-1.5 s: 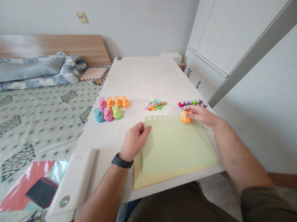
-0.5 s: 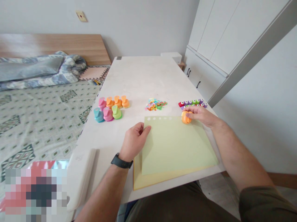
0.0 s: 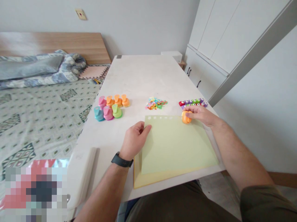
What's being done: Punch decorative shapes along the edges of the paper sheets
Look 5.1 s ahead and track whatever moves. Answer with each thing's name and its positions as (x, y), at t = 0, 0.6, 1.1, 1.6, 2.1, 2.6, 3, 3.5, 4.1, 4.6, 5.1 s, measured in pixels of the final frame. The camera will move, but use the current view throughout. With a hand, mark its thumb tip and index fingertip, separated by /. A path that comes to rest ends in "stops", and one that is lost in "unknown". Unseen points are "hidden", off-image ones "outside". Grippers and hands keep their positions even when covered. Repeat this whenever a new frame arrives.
orange craft punch: (187, 117) (186, 117) (186, 117) (187, 117) (186, 112) (189, 107) (188, 111) (187, 115) (171, 114) (159, 104) (126, 111)
light green paper sheet: (176, 143) (176, 143) (177, 144) (177, 144) (177, 144) (179, 146) (182, 151) (182, 153) (183, 155) (181, 155) (175, 157)
left hand: (150, 127)/(147, 133) (151, 127)/(146, 134) (150, 127)/(147, 133) (151, 127)/(146, 134) (151, 128)/(145, 135) (153, 130)/(148, 136) (156, 135)/(150, 141) (155, 136)/(147, 141) (155, 137)/(148, 142) (153, 136)/(147, 142) (152, 136)/(146, 142)
right hand: (186, 116)/(183, 115) (185, 115)/(183, 114) (185, 116)/(183, 114) (185, 115)/(184, 114) (186, 109)/(184, 109) (192, 102)/(189, 102) (191, 103)/(187, 108) (187, 106)/(186, 113) (170, 105)/(171, 113) (156, 94)/(157, 103) (115, 107)/(127, 111)

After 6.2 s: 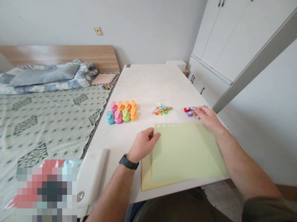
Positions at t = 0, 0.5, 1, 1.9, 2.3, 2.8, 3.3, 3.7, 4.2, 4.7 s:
light green paper sheet: (186, 152) (179, 139) (180, 139) (181, 150) (181, 151) (181, 149) stops
right hand: (195, 109)/(193, 110) (203, 105)/(199, 109) (197, 114)/(196, 113) (193, 120)/(194, 118) stops

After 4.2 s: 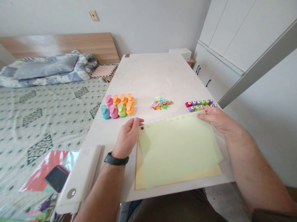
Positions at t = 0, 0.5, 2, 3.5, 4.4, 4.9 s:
light green paper sheet: (179, 148) (178, 148) (179, 150) (177, 151) (172, 154) (172, 155)
left hand: (141, 118)/(144, 122) (140, 118)/(144, 122) (153, 122)/(152, 127) (153, 124)/(152, 126) (157, 126)/(158, 126) (156, 127)/(158, 126)
right hand: (196, 116)/(197, 115) (196, 116)/(197, 114) (194, 117)/(196, 115) (194, 118)/(196, 115) (188, 121)/(189, 119) (188, 121)/(189, 119)

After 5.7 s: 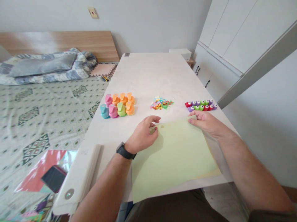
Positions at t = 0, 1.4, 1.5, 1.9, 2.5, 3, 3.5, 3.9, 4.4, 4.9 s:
light green paper sheet: (172, 155) (170, 157) (171, 157) (170, 157) (168, 158) (167, 158) (167, 158) (168, 160) (167, 162) (166, 161)
small red craft punch: (188, 105) (188, 105) (188, 105) (188, 105) (188, 105) (187, 105) (178, 111) (179, 117) (177, 122) (177, 121)
left hand: (156, 129)/(161, 120) (160, 132)/(165, 124) (160, 132)/(165, 124) (161, 130)/(165, 125) (161, 129)/(163, 127) stops
right hand: (188, 122)/(188, 119) (187, 124)/(187, 122) (187, 124)/(187, 122) (188, 122)/(189, 120) (196, 107)/(198, 104) (187, 104)/(189, 104) (181, 112)/(183, 109) (180, 122)/(176, 113) (179, 127)/(175, 120) (178, 127)/(175, 120)

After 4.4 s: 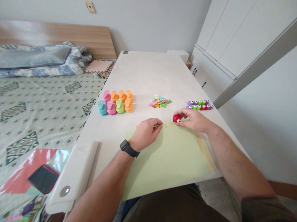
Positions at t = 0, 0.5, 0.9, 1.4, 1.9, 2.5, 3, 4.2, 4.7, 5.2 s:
left hand: (161, 126)/(163, 127) (161, 126)/(163, 126) (160, 126)/(163, 127) (160, 126)/(163, 127) (161, 126)/(163, 127) (161, 126)/(163, 128) (161, 127)/(163, 128) (163, 128)/(161, 123) (181, 133)/(175, 122) (181, 131)/(176, 123)
right hand: (178, 124)/(174, 117) (177, 124)/(174, 117) (178, 128)/(174, 121) (177, 128)/(174, 122) (177, 129)/(173, 123) (177, 130)/(174, 125) stops

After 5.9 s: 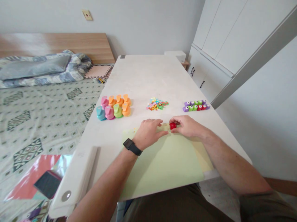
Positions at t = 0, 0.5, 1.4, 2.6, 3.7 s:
small red craft punch: (173, 125) (172, 125) (176, 114) (174, 117) (177, 98)
left hand: (168, 133)/(164, 123) (157, 129)/(157, 128) (158, 135)/(158, 134) (156, 135)/(158, 136) (155, 133)/(157, 133)
right hand: (172, 131)/(171, 127) (173, 131)/(170, 127) (174, 116)/(174, 115) (174, 111)/(172, 119) (175, 99)/(179, 96)

